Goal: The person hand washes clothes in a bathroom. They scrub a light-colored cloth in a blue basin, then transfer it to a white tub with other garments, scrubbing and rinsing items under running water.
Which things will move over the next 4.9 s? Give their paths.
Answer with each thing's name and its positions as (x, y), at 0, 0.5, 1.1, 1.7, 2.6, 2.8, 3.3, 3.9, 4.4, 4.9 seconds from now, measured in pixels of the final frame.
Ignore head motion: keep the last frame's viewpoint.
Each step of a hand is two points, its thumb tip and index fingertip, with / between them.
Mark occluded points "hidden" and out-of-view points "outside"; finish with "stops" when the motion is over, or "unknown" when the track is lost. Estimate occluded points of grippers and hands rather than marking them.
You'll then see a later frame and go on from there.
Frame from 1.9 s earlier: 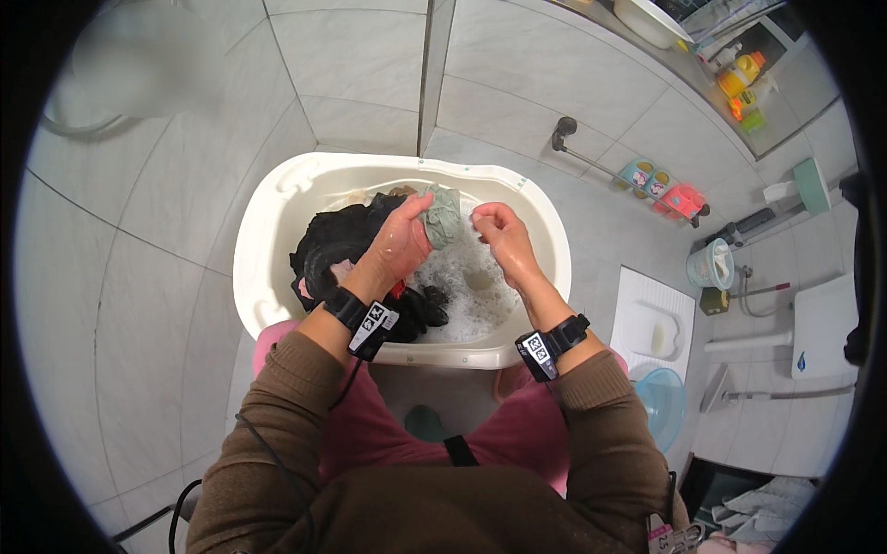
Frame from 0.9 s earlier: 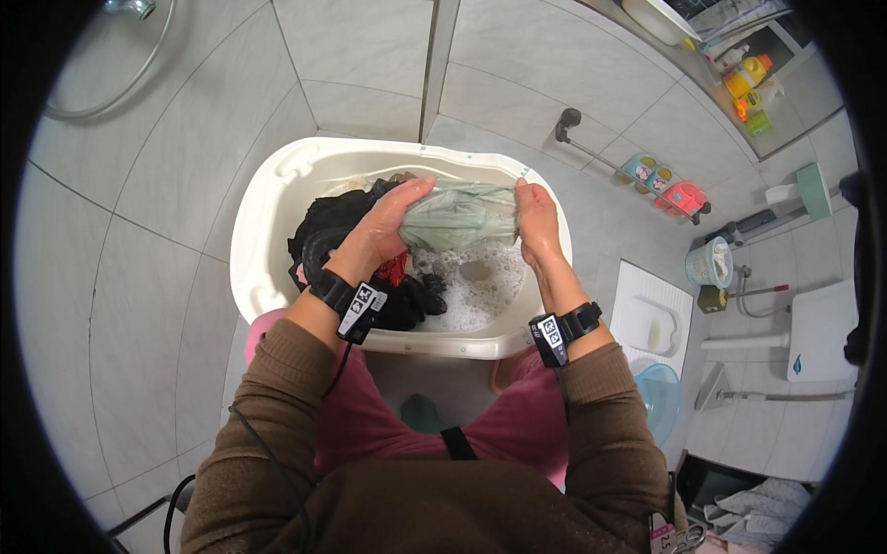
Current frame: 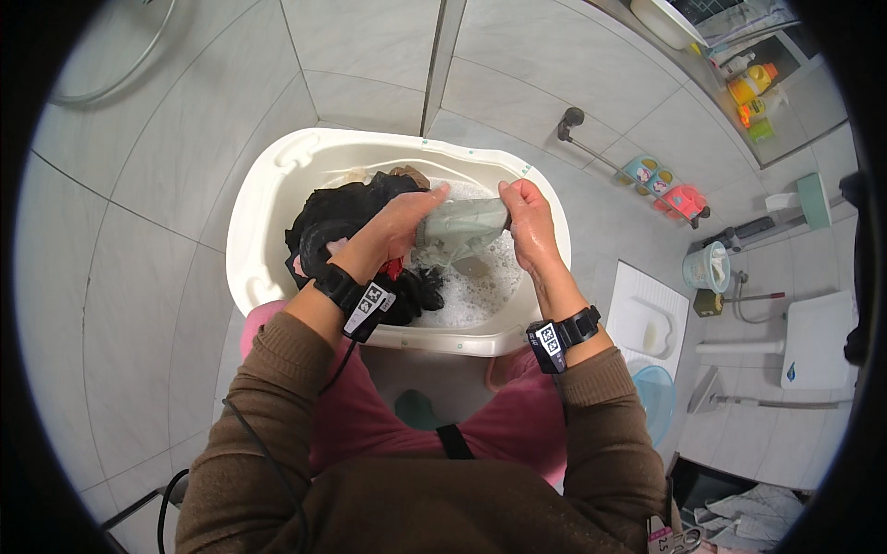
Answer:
light green cloth: (462, 227) (461, 230) (456, 259) (462, 241) (459, 266) (464, 241) (459, 254) (451, 221) (468, 194) (448, 198)
left hand: (441, 188)/(454, 204) (445, 171)/(465, 188) (462, 193)/(464, 225) (432, 239)/(429, 231) (433, 277)/(433, 274) (436, 242)/(438, 235) (431, 241)/(432, 235) (470, 187)/(467, 169) (447, 190)/(470, 213) (461, 200)/(463, 203)
right hand: (500, 184)/(504, 202) (490, 212)/(494, 193) (470, 232)/(479, 223) (496, 252)/(503, 241) (475, 298)/(476, 294) (484, 250)/(488, 242) (483, 263)/(482, 254) (457, 212)/(464, 190) (482, 171)/(487, 164) (484, 219)/(468, 184)

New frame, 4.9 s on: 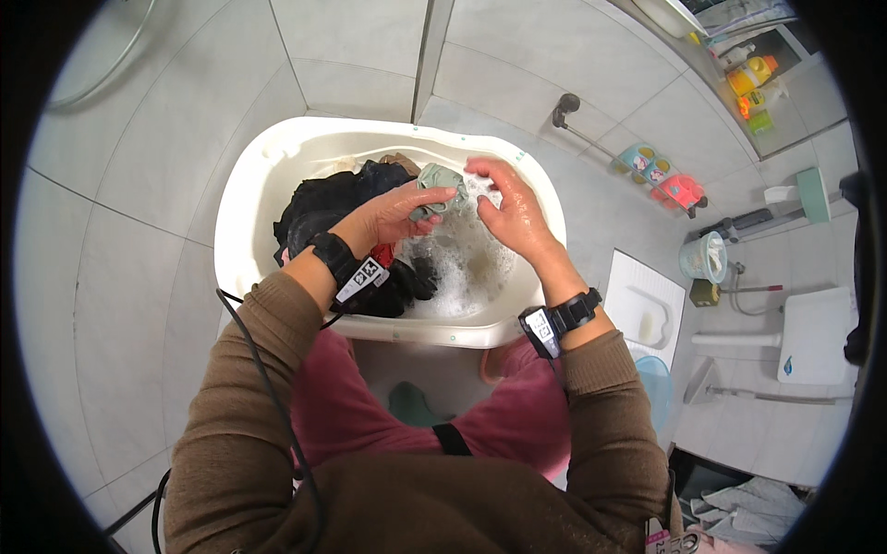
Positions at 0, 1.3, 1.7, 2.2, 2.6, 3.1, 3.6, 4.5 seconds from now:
light green cloth: (439, 187) (433, 204) (434, 214) (430, 202) (432, 199) (598, 250) (614, 416) hidden
left hand: (454, 189)/(455, 192) (426, 222)/(424, 215) (428, 224)/(421, 220) (423, 202)/(443, 177) (428, 194)/(440, 151) (471, 207)/(475, 194) (437, 249)/(443, 238) (391, 218)/(388, 210)
right hand: (477, 208)/(461, 172) (442, 227)/(434, 177) (440, 223)/(445, 211) (419, 225)/(426, 231) (424, 182)/(428, 187) (601, 253)/(606, 236) (624, 412)/(631, 409) (412, 241)/(423, 236)

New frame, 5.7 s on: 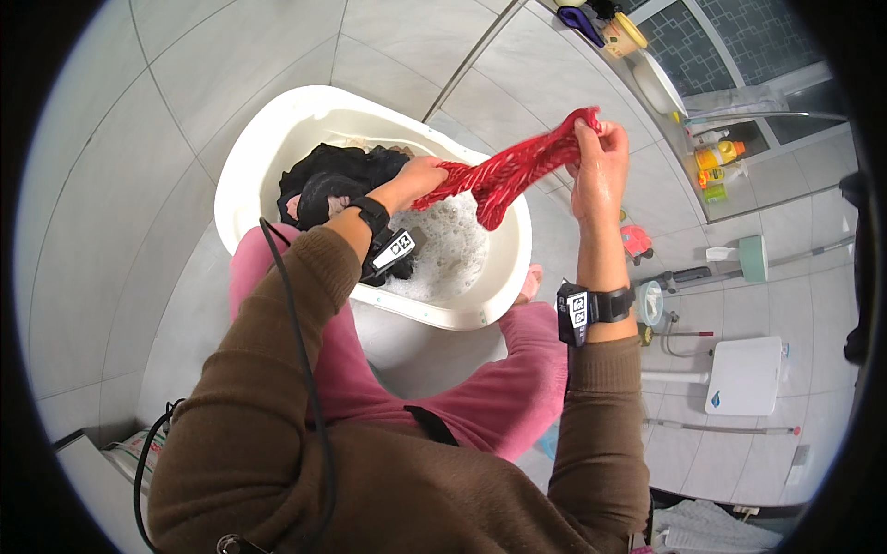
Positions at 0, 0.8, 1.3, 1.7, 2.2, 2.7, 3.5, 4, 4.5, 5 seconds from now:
red striped cloth: (506, 170) (440, 236) (420, 235) (438, 239) (418, 238) (423, 250) (442, 246) (409, 249) (416, 242) (375, 179)
left hand: (443, 174)/(450, 176) (418, 222)/(410, 218) (419, 217)/(430, 219) (409, 231)/(401, 239) (420, 221)/(426, 226) (399, 225)/(407, 236) (418, 237)/(412, 248) (410, 233)/(422, 242) (419, 205)/(412, 206) (342, 180)/(339, 177)
right hand: (583, 124)/(590, 131) (452, 245)/(467, 239) (427, 215)/(422, 226) (459, 225)/(470, 228) (418, 230)/(416, 235) (446, 236)/(453, 239) (456, 231)/(467, 234) (415, 232)/(414, 243) (423, 252)/(429, 254) (408, 168)/(414, 169)

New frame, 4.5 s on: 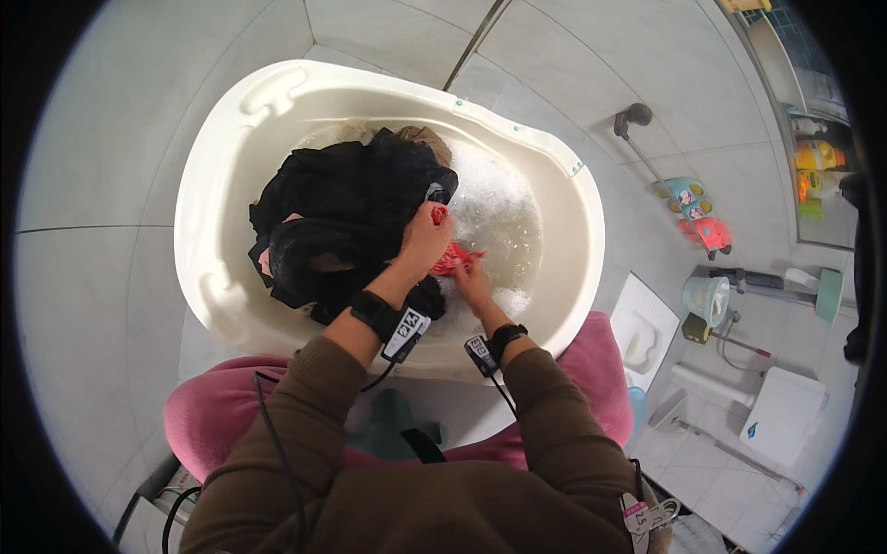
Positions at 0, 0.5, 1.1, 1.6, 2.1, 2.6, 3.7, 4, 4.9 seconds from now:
red striped cloth: (449, 255) (378, 200) (370, 230) (371, 225) (351, 217) (358, 224) (367, 236) (358, 235) (359, 235)
left hand: (449, 214)/(441, 212) (326, 211)/(323, 203) (334, 232)/(329, 227) (321, 219)/(325, 224) (292, 210)/(303, 211) (294, 213)/(306, 218) (308, 219)/(313, 223) stops
right hand: (461, 254)/(469, 252) (429, 163)/(439, 161) (345, 223)/(361, 219) (335, 220)/(350, 220) (321, 210)/(337, 215) (328, 218)/(344, 221) (503, 236)/(508, 238) (439, 205)/(430, 210) (418, 184)/(412, 190)

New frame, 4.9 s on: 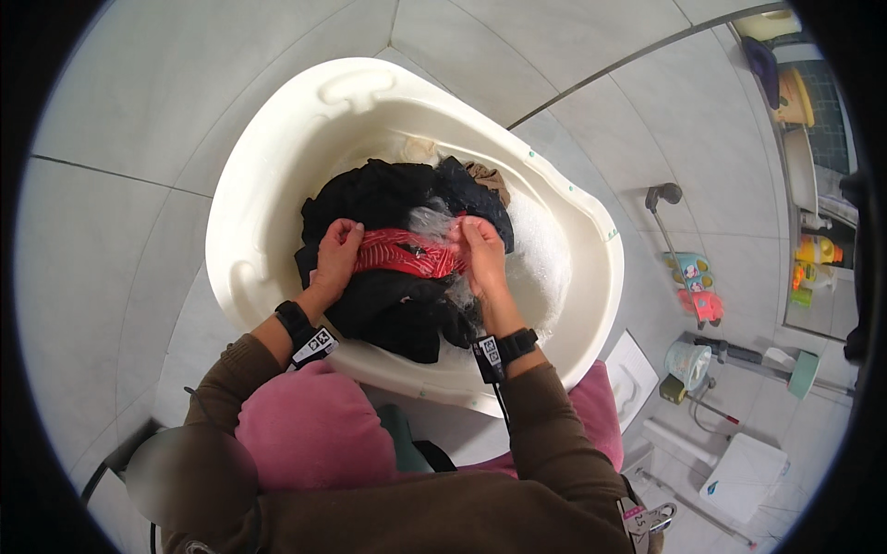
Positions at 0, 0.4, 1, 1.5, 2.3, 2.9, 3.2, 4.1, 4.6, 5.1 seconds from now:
red striped cloth: (406, 253) (414, 252) (412, 260) (410, 249) (452, 312) (477, 322) (540, 337) (507, 332) (478, 302) (452, 285)
dark navy garment: (471, 198) (464, 197) (464, 237) (473, 260) (464, 236) stops
left hand: (360, 224)/(360, 230) (361, 225)/(361, 231) (366, 224)/(365, 228) (372, 213)/(367, 217) (522, 273)/(522, 257) (516, 303)/(513, 293) (569, 323)/(573, 308) (513, 313)/(511, 296) (512, 328)/(508, 313) (532, 369)/(525, 356)
right hand: (474, 219)/(464, 222) (469, 205)/(499, 191) (466, 263)/(488, 260) (473, 297)/(487, 284) (468, 346)/(470, 343) (441, 373)/(448, 356) (443, 352)/(444, 351) (450, 323)/(452, 313) (458, 298)/(468, 289) (453, 286)/(458, 278)

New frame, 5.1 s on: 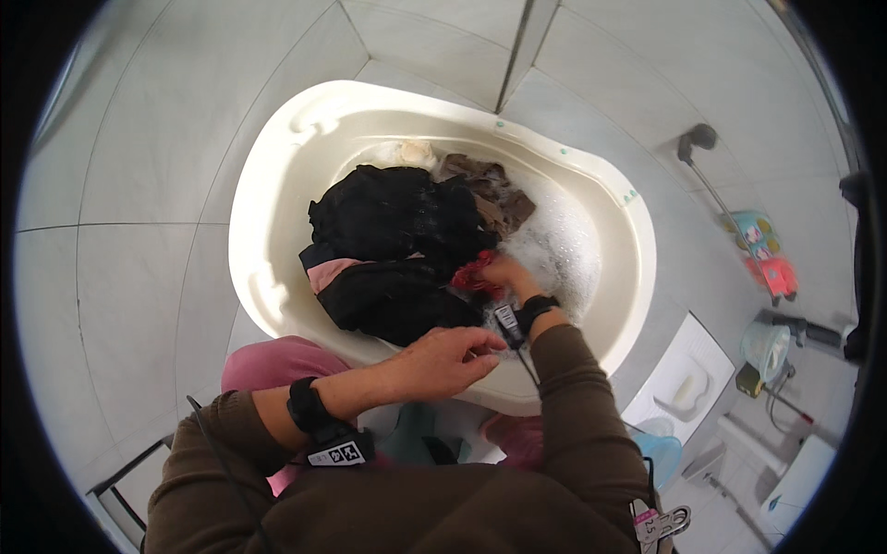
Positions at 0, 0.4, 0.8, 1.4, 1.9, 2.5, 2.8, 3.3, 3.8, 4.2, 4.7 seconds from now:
red striped cloth: (475, 274) (487, 276) (510, 325) (521, 317) (493, 370) (247, 517) outside outside (196, 549) stops
left hand: (493, 359)/(497, 343) (480, 342)/(486, 335) (457, 363)/(457, 352) (474, 275)/(474, 271) (409, 352)/(464, 325) (201, 509)/(209, 498) unknown
right hand: (474, 275)/(484, 267) (488, 274)/(497, 261) (501, 328)/(502, 312) (494, 344)/(499, 311) (441, 362)/(445, 323) (191, 530)/(201, 512) unknown

